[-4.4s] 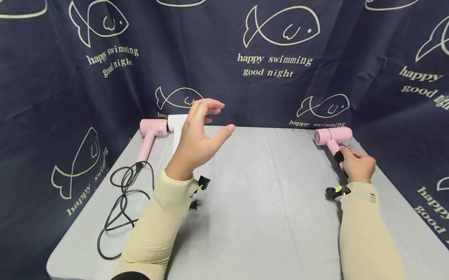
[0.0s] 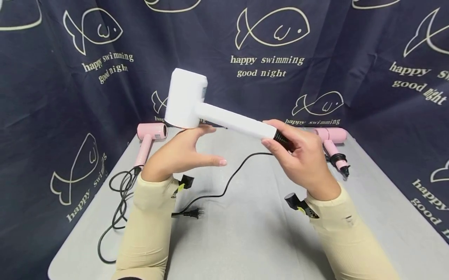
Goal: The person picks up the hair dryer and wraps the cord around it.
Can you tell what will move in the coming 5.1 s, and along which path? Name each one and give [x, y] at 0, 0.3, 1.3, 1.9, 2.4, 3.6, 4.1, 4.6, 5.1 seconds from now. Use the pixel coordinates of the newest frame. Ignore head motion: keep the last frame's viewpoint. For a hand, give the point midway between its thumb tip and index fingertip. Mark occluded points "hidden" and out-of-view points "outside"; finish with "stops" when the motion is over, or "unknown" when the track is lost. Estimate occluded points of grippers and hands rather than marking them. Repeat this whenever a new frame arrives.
white hair dryer with black cord: [203, 110] [213, 106] [149, 90] [174, 99] [208, 125] [179, 103] [197, 113] [202, 123] [191, 117]
left hand: [224, 141] [205, 126] [135, 88] [161, 92] [196, 113] [171, 93] [187, 100] [193, 109] [185, 101]
right hand: [268, 133] [284, 126] [263, 150] [267, 159] [298, 125] [261, 162] [281, 142] [285, 135] [271, 148]

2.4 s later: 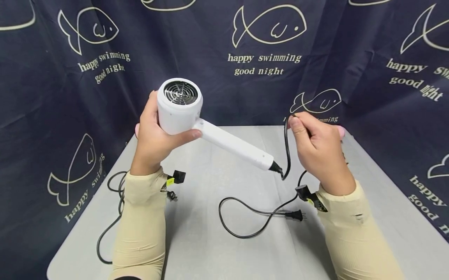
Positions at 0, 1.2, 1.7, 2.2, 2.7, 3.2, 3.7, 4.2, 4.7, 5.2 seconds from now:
white hair dryer with black cord: [198, 124] [173, 102] [190, 113] [195, 122] [186, 116] [183, 108] [191, 108] [203, 113] [204, 121] [193, 121]
left hand: [192, 112] [166, 92] [182, 100] [189, 109] [181, 101] [177, 98] [184, 98] [195, 101] [197, 107] [187, 105]
right hand: [294, 123] [258, 160] [277, 141] [281, 133] [268, 147] [250, 154] [248, 158] [264, 146] [273, 140] [272, 141]

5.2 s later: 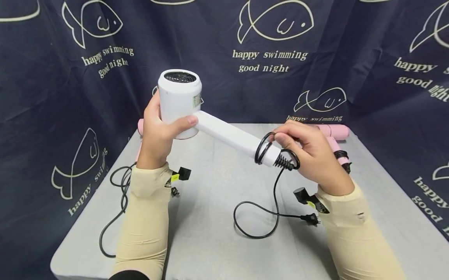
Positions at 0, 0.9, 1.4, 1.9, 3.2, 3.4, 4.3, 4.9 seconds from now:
white hair dryer with black cord: [198, 117] [175, 95] [181, 99] [206, 121] [186, 107] [182, 102] [208, 122] [204, 124]
left hand: [192, 102] [169, 89] [175, 89] [199, 106] [176, 92] [176, 90] [202, 107] [196, 106]
right hand: [278, 139] [246, 166] [258, 156] [273, 136] [243, 161] [241, 164] [268, 147] [267, 150]

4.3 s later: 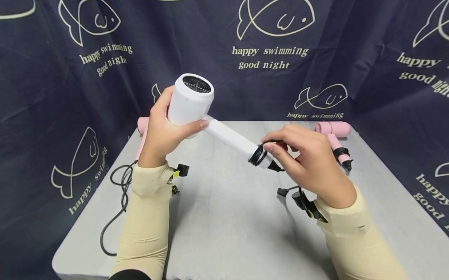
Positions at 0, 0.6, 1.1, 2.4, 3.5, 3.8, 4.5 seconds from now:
white hair dryer with black cord: [207, 120] [202, 122] [183, 103] [183, 98] [188, 101] stops
left hand: [200, 105] [194, 104] [175, 90] [176, 88] stops
right hand: [268, 145] [267, 149] [241, 160] [249, 155] [254, 152] [254, 153] [271, 132]

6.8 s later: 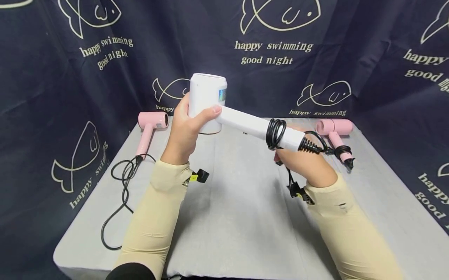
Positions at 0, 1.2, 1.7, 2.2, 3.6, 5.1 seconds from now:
white hair dryer with black cord: [224, 114] [210, 115] [210, 120] [202, 102] [230, 116] [178, 91]
left hand: [218, 100] [204, 97] [205, 102] [195, 89] [223, 102] [172, 84]
right hand: [271, 142] [268, 138] [268, 142] [248, 157] [306, 110] [254, 170]

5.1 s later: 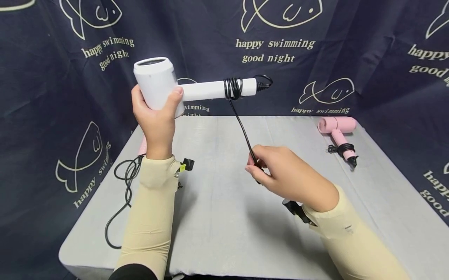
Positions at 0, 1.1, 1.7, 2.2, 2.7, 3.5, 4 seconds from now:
white hair dryer with black cord: [178, 90] [217, 120] [209, 106] [217, 104] [217, 106] [227, 124] [239, 113]
left hand: [172, 83] [210, 103] [200, 92] [207, 92] [206, 96] [218, 110] [217, 108]
right hand: [255, 168] [287, 121] [264, 140] [273, 133] [269, 129] [252, 148] [266, 136]

